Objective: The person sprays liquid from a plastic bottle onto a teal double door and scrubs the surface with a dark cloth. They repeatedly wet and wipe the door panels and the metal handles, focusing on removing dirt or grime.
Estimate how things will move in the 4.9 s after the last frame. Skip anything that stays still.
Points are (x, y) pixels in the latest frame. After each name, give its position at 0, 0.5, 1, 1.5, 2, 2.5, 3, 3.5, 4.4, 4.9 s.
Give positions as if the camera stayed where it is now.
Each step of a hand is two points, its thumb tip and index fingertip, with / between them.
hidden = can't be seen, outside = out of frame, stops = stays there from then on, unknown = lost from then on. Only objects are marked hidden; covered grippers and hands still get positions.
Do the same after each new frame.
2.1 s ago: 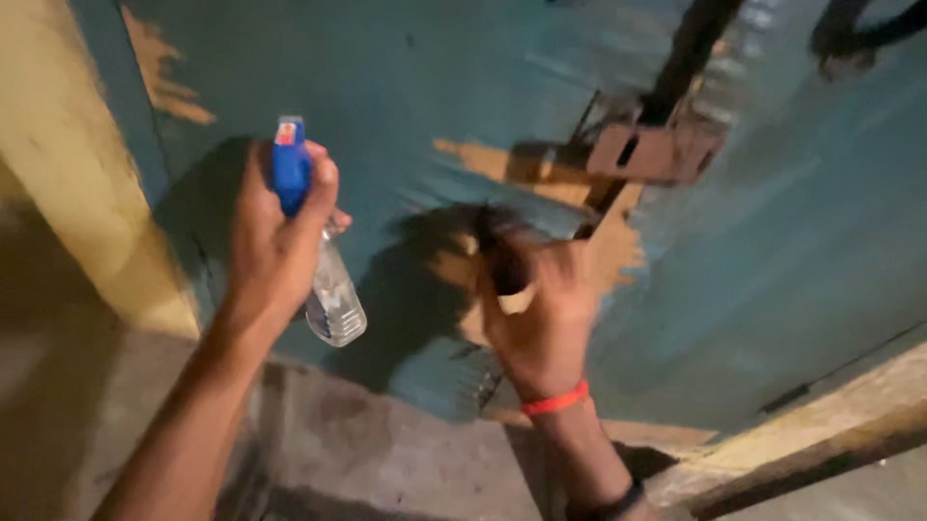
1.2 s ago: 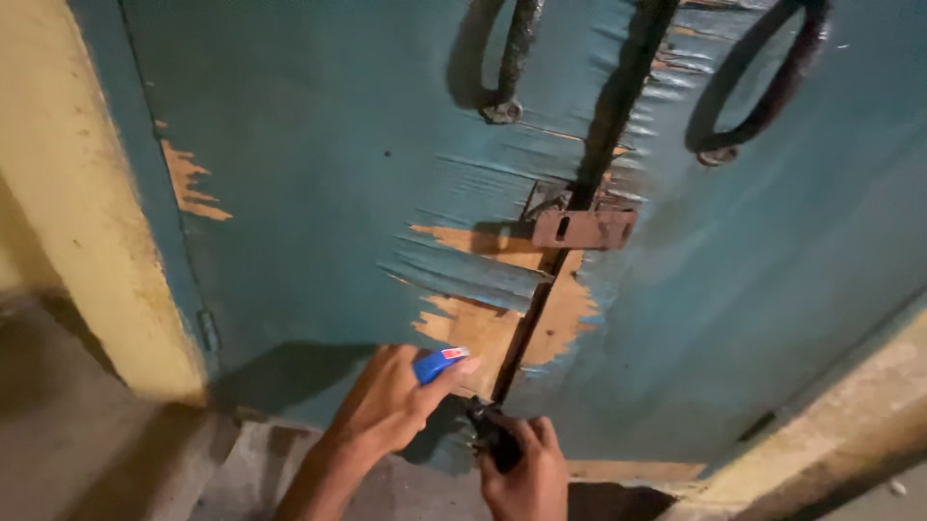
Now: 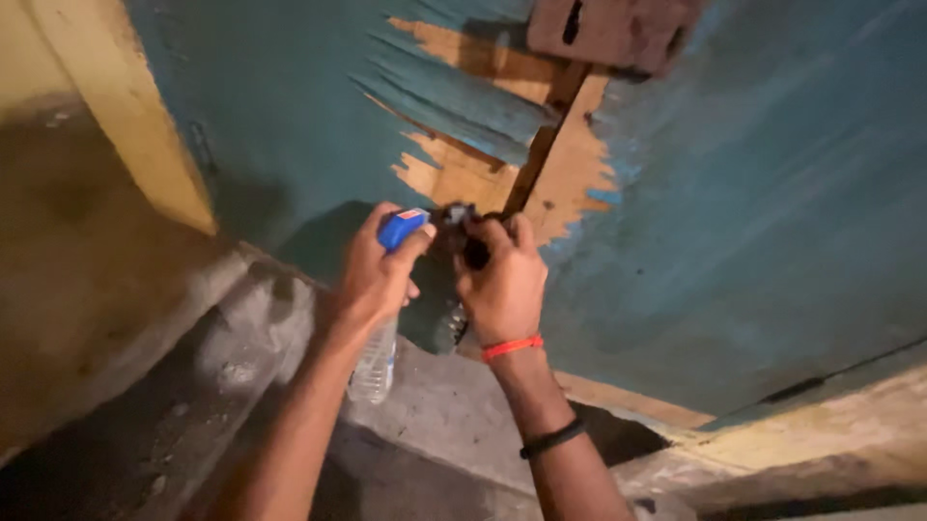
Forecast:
clear spray bottle with blue nozzle: (384, 307) (352, 262) (378, 280) (348, 244) (364, 210) (418, 112) (339, 98) (281, 72) hidden hidden
dark cloth: (469, 236) (458, 239) (463, 240) (454, 232) (472, 247) (519, 169) (435, 27) (409, 195) hidden hidden
left hand: (431, 228)/(417, 224) (381, 227)/(387, 207) (409, 252)/(404, 211) (390, 215)/(390, 192) (405, 172)/(407, 155) (426, 110)/(423, 107) (377, 32)/outside outside unknown
right hand: (458, 242)/(471, 214) (449, 244)/(452, 206) (461, 240)/(475, 213) (444, 238)/(452, 204) (461, 256)/(470, 221) (515, 167)/(532, 128) (434, 81)/outside (418, 226)/(396, 166) unknown

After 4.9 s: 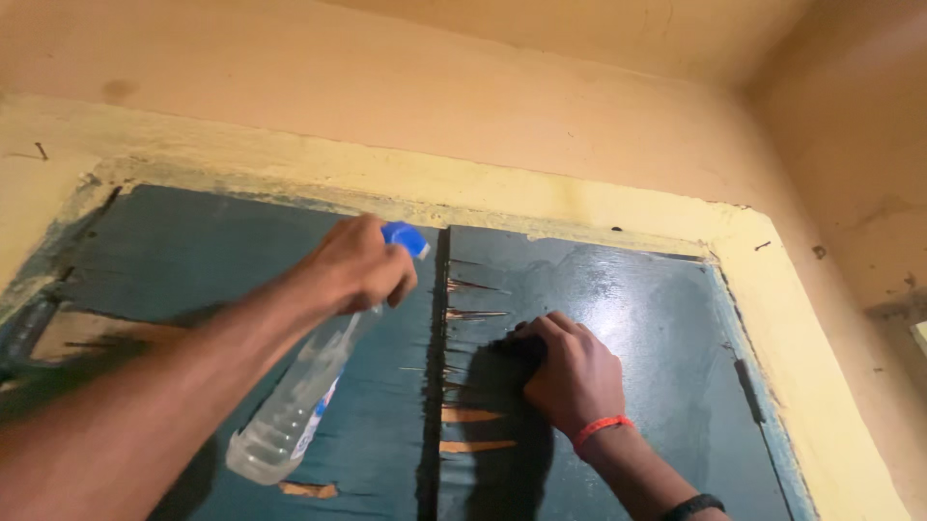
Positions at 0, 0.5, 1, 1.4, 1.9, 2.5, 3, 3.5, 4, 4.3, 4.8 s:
clear spray bottle with blue nozzle: (319, 362) (358, 388) (427, 456) (414, 459) (411, 450) (411, 461) (408, 459) (406, 460) (415, 460) (389, 398) (411, 329)
dark cloth: (523, 352) (521, 354) (535, 406) (545, 321) (587, 291) (566, 352) (589, 313) (590, 323) (567, 479) (651, 281) (637, 295)
left hand: (397, 291)/(388, 296) (426, 294)/(427, 322) (471, 365)/(478, 379) (466, 370)/(467, 382) (466, 364)/(466, 373) (466, 369)/(466, 377) (462, 362)/(465, 377) (464, 367)/(464, 376) (468, 371)/(468, 385) (476, 304)/(467, 325) (491, 246)/(483, 264)
right hand: (539, 367)/(518, 339) (539, 363)/(521, 338) (569, 425)/(535, 409) (557, 350)/(543, 320) (600, 314)/(582, 285) (602, 386)/(559, 361) (607, 344)/(582, 312) (612, 352)/(588, 324) (615, 507)/(573, 500) (662, 327)/(640, 275) (651, 330)/(630, 282)

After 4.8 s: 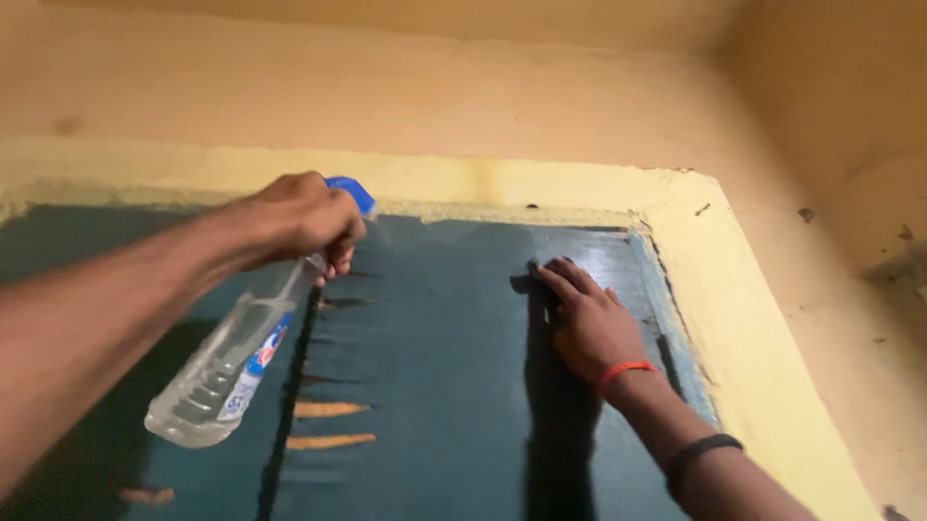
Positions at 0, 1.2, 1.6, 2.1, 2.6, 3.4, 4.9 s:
clear spray bottle with blue nozzle: (258, 326) (75, 311) (18, 458) (96, 447) (86, 449) (96, 448) outside
dark cloth: (546, 276) (542, 301) (285, 303) (216, 343) (258, 327) (271, 318) outside
left hand: (350, 235)/(343, 255) (203, 219)/(191, 245) (126, 339)/(124, 373) (132, 346)/(147, 360) (127, 351)/(143, 358) (133, 352)/(146, 357) outside
right hand: (564, 314)/(538, 264) (551, 326)/(540, 283) (292, 327)/(276, 288) (234, 363)/(209, 331) (274, 344)/(241, 322) (274, 347)/(267, 306) outside

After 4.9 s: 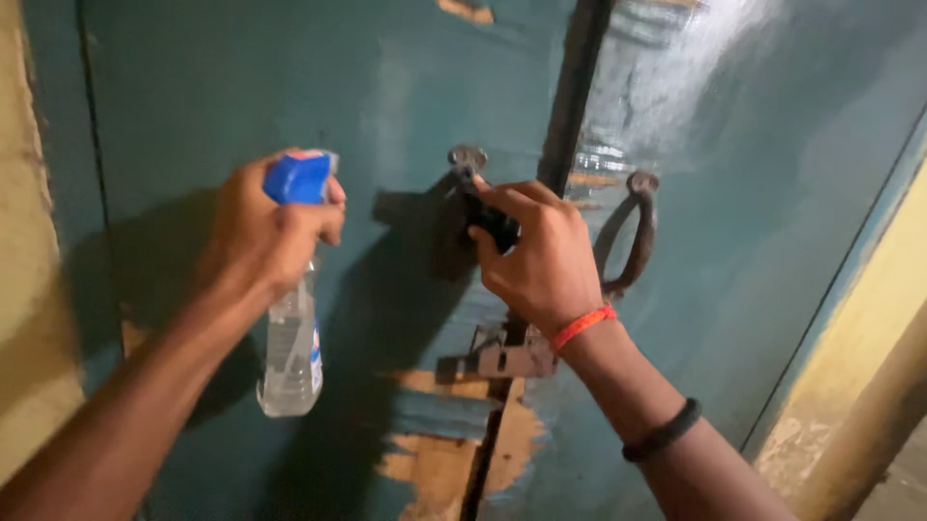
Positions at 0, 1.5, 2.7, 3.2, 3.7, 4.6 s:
clear spray bottle with blue nozzle: (294, 287) (404, 420) (413, 491) outside outside outside
dark cloth: (490, 217) (545, 379) (577, 382) (546, 384) (542, 436) outside
left hand: (332, 223)/(333, 206) (446, 390)/(431, 381) (445, 441)/(428, 414) (473, 482)/(462, 465) outside/(474, 514) (475, 519)/outside
right hand: (484, 229)/(476, 182) (525, 377)/(542, 344) (563, 394)/(588, 371) (538, 402)/(556, 377) (531, 446)/(546, 436) outside

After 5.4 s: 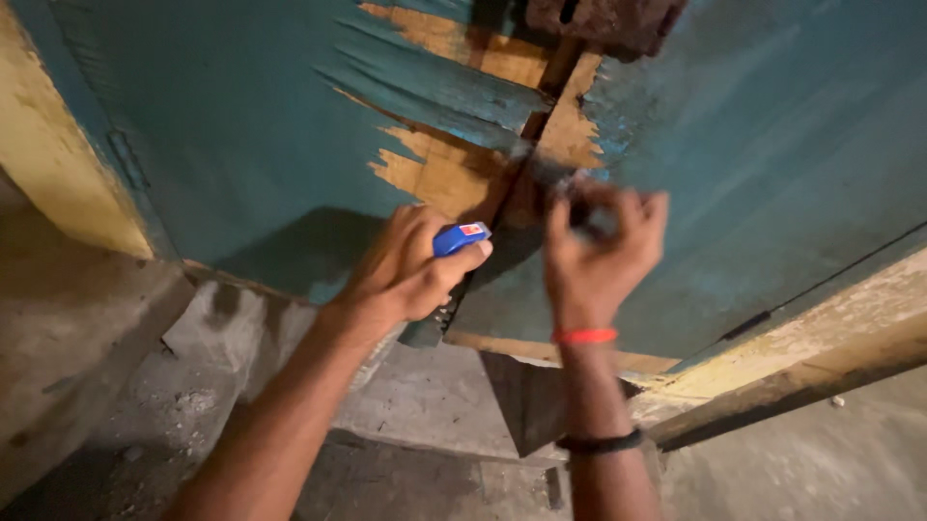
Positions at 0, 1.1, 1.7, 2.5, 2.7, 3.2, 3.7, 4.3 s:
clear spray bottle with blue nozzle: (416, 301) outside hidden hidden hidden hidden hidden hidden
dark cloth: (579, 205) (666, 63) hidden hidden hidden hidden hidden hidden
left hand: (484, 240)/(458, 258) outside unknown
right hand: (564, 205)/(581, 203) (670, 98)/(706, 65) unknown

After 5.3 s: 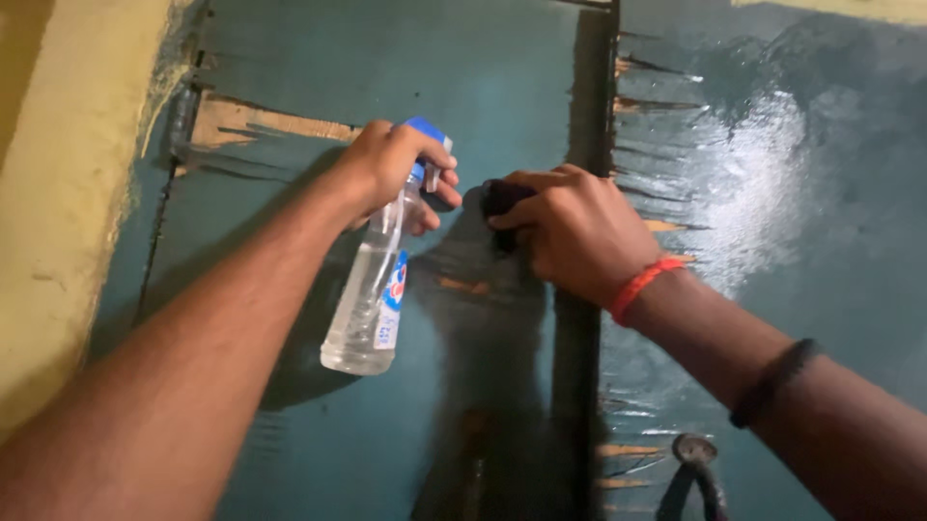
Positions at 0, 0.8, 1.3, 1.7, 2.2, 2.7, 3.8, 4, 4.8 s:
clear spray bottle with blue nozzle: (382, 253) (278, 287) (150, 290) (214, 295) (269, 415) (264, 412) (252, 416) (252, 417) outside
dark cloth: (505, 210) (483, 271) (497, 254) (505, 258) (508, 279) (508, 182) (519, 252) (440, 327) (392, 507)
left hand: (445, 155)/(445, 178) (383, 173)/(378, 180) (284, 194)/(260, 209) (318, 188)/(313, 195) (325, 309)/(332, 319) (316, 311)/(334, 319) (311, 314)/(330, 322) (312, 313)/(329, 323) (280, 449)/(291, 442)
right hand: (533, 242)/(497, 228) (512, 295)/(458, 293) (503, 289)/(482, 265) (508, 278)/(489, 260) (496, 300)/(489, 279) (503, 198)/(495, 169) (519, 277)/(498, 249) (447, 358)/(425, 328) outside/(387, 496)

